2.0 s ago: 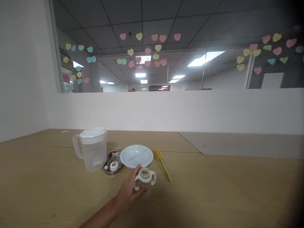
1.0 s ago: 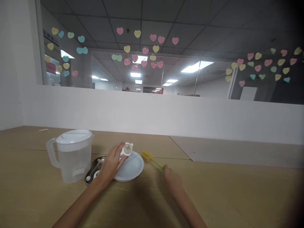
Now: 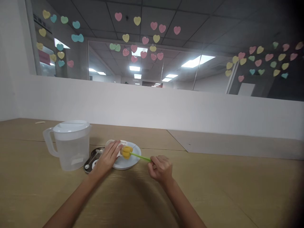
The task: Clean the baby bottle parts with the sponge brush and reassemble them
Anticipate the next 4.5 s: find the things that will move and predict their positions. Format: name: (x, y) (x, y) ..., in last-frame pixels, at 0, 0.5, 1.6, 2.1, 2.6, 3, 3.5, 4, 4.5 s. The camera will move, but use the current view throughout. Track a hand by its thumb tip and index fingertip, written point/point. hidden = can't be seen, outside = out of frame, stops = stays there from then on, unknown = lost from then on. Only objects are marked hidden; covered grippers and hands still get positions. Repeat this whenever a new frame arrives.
clear baby bottle with white handles: (114, 148) (115, 145) (114, 150) (139, 181) (136, 180) stops
yellow sponge brush with green handle: (136, 155) (138, 152) (149, 157) (148, 157) (148, 156) stops
white bottle collar ring: (95, 165) (95, 165) (95, 165) (95, 165) (95, 165) (97, 161) (98, 158) (119, 161) (101, 156)
left hand: (119, 154)/(124, 145) (115, 151)/(121, 143) (121, 154)/(119, 143) (141, 186)/(139, 166) (139, 185)/(137, 166) (106, 155)/(109, 150) (99, 155)/(97, 156) (113, 165)/(116, 161) (98, 154)/(98, 155)
right hand: (152, 161)/(152, 166) (157, 158)/(155, 162) (154, 163)/(154, 165) (154, 164)/(154, 167) (154, 164)/(154, 167) (154, 164)/(154, 166) (154, 163)/(154, 163) (144, 163)/(142, 158) (149, 159)/(147, 157)

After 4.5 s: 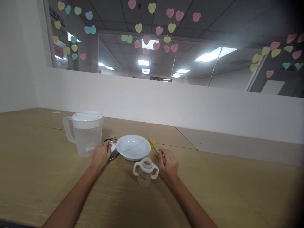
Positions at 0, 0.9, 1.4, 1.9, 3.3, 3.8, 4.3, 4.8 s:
clear silicone bottle nipple: (111, 145) (111, 145) (111, 145) hidden (129, 142) (128, 145) stops
thin wire straw brush: (134, 146) (134, 146) (134, 146) (134, 146) (145, 142) (134, 140) (131, 141) (130, 141)
left hand: (110, 144)/(110, 146) (115, 150)/(108, 154) (116, 150)/(108, 154) unknown
right hand: (160, 153)/(157, 152) (160, 152)/(158, 152) (160, 152)/(157, 153) (160, 153)/(158, 153) (150, 127)/(147, 130) (149, 126)/(146, 140) (143, 128)/(141, 141) (140, 130)/(139, 143)

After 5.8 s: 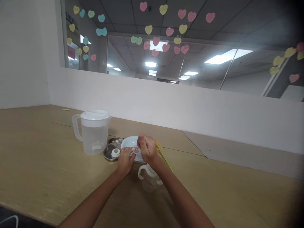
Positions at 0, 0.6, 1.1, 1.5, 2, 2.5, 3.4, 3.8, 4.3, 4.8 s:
right hand: (140, 136)/(141, 148) (136, 141)/(137, 152) (137, 142)/(138, 152) (136, 141)/(137, 151) (133, 140)/(136, 151) (133, 140)/(136, 151) (134, 137)/(135, 146) (132, 138)/(135, 148) (131, 140)/(135, 151) (137, 143)/(135, 144)

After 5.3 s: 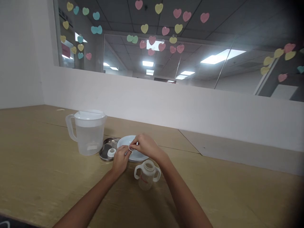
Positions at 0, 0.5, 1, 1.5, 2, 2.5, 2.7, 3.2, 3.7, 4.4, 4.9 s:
thin wire straw brush: hidden hidden hidden (131, 143) (130, 142) (131, 142) (132, 142) (140, 137) (136, 139) (135, 140) (134, 141)
left hand: (131, 148)/(134, 150) (131, 148)/(133, 151) (131, 148)/(133, 149) (130, 148)/(132, 151) (130, 148)/(130, 153) (130, 149)/(130, 154) (129, 149)/(130, 155) (130, 150)/(132, 153) stops
right hand: (131, 146)/(130, 149) (132, 145)/(131, 147) (132, 146)/(131, 147) (132, 140)/(132, 142) (130, 137)/(130, 138) (130, 135)/(130, 137) (132, 133)/(132, 137) (148, 126)/(148, 129) (142, 129)/(141, 132) (139, 131)/(139, 135) (137, 134)/(137, 137)

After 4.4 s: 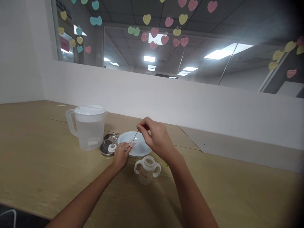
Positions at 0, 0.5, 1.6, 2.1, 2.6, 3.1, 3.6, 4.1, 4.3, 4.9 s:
thin wire straw brush: (135, 136) (134, 137) (134, 140) (134, 140) (133, 140) (133, 140) stops
right hand: (140, 126)/(140, 130) (138, 130)/(137, 133) (138, 133)/(138, 138) (137, 134)/(138, 138) (136, 134)/(137, 138) (134, 135)/(135, 139) (134, 135)/(135, 140) (134, 136)/(135, 140) stops

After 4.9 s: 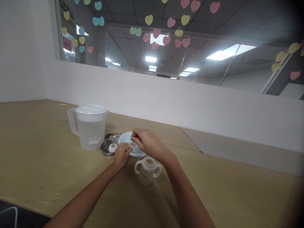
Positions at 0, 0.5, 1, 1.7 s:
right hand: (134, 138)/(135, 142) (134, 138)/(134, 142) (133, 139)/(132, 143) (136, 143)/(135, 149)

